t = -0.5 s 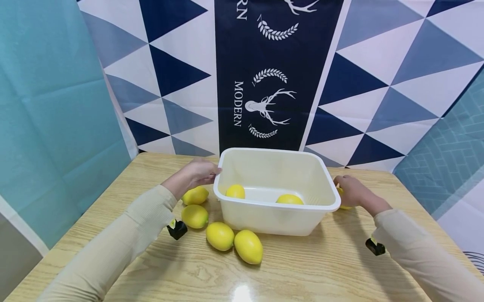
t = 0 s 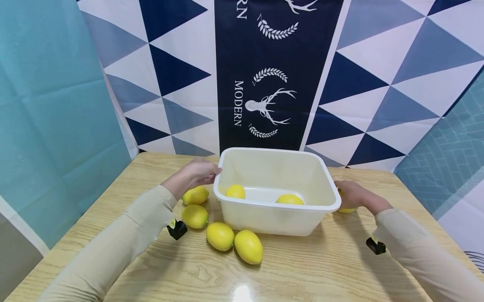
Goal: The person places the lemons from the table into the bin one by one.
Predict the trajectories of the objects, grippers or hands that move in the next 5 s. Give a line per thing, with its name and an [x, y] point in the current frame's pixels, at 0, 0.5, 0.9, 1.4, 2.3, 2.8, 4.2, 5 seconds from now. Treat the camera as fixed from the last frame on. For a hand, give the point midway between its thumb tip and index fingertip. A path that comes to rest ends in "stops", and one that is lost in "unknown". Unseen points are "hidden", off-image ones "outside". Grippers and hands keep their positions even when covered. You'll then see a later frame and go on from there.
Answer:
yellow lemon: [347, 205] [348, 207] [350, 209] [349, 208] [345, 198] [346, 192] [347, 174] [336, 165]

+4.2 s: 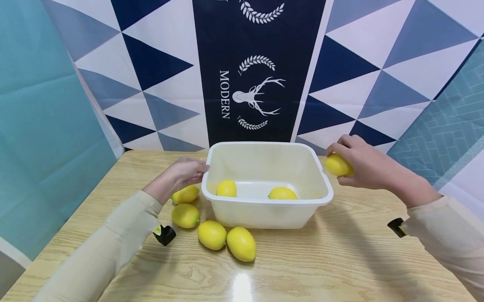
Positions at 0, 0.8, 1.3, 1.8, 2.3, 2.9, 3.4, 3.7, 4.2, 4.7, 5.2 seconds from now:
yellow lemon: [339, 165] [327, 157] [313, 154] [294, 153] [277, 157] [256, 185] stops
left hand: [217, 167] [218, 167] [218, 167] [218, 166] [218, 166] [218, 166] [216, 164] [215, 162] [214, 162] [223, 183] [231, 196]
right hand: [341, 168] [329, 163] [316, 160] [299, 159] [283, 163] [305, 163] [325, 163] [326, 163] [324, 167] stops

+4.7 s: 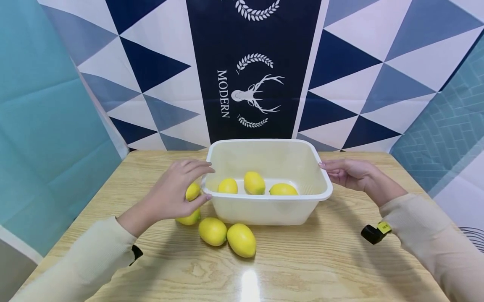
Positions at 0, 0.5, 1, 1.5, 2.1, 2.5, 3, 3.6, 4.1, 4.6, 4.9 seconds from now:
yellow lemon: [241, 240] [241, 240] [241, 240] [241, 240] [245, 240] [250, 242] [251, 247] [250, 252] [247, 259] [245, 257] [244, 253]
left hand: [220, 183] [228, 197] [236, 219] [240, 242] [247, 252] [256, 248] [262, 254] [259, 257] [256, 264] [253, 260] [253, 257]

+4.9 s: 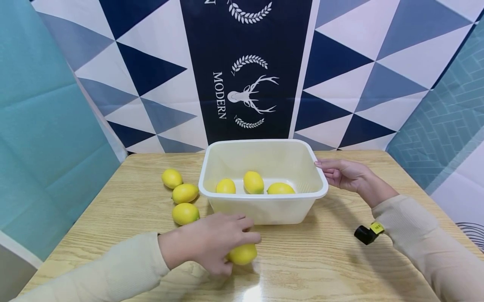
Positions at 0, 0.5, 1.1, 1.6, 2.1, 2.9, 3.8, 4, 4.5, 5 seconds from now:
yellow lemon: [242, 252] [242, 243] [242, 223] [235, 195] [235, 175] [253, 162] hidden hidden hidden hidden
left hand: [249, 255] [250, 246] [250, 224] [245, 199] [246, 179] [262, 165] [247, 167] [239, 173] [227, 193] [221, 213]

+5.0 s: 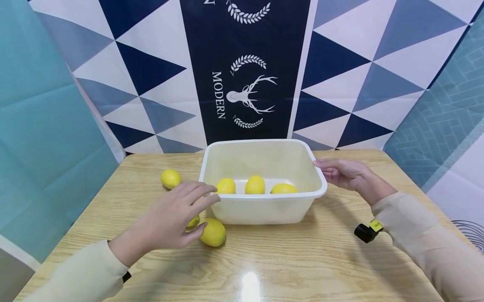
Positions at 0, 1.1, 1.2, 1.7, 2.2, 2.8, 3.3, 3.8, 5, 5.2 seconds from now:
left hand: [220, 210] [222, 236] [223, 236] [224, 234] [223, 235] [223, 233] [221, 233] [222, 231] [226, 238] [222, 242]

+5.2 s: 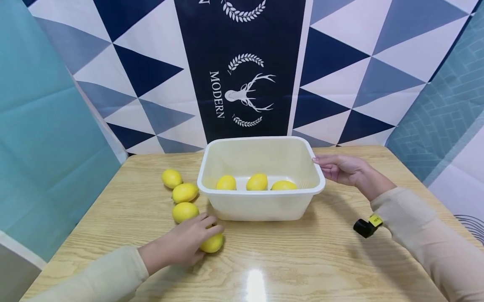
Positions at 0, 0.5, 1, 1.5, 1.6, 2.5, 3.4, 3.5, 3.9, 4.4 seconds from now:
yellow lemon: [210, 241] [208, 244] [209, 245] [210, 235] [210, 233] [211, 219] [215, 199] [216, 196] [219, 182] [224, 167]
left hand: [221, 241] [217, 247] [217, 248] [219, 236] [219, 234] [220, 220] [226, 203] [227, 201] [229, 188] [233, 173]

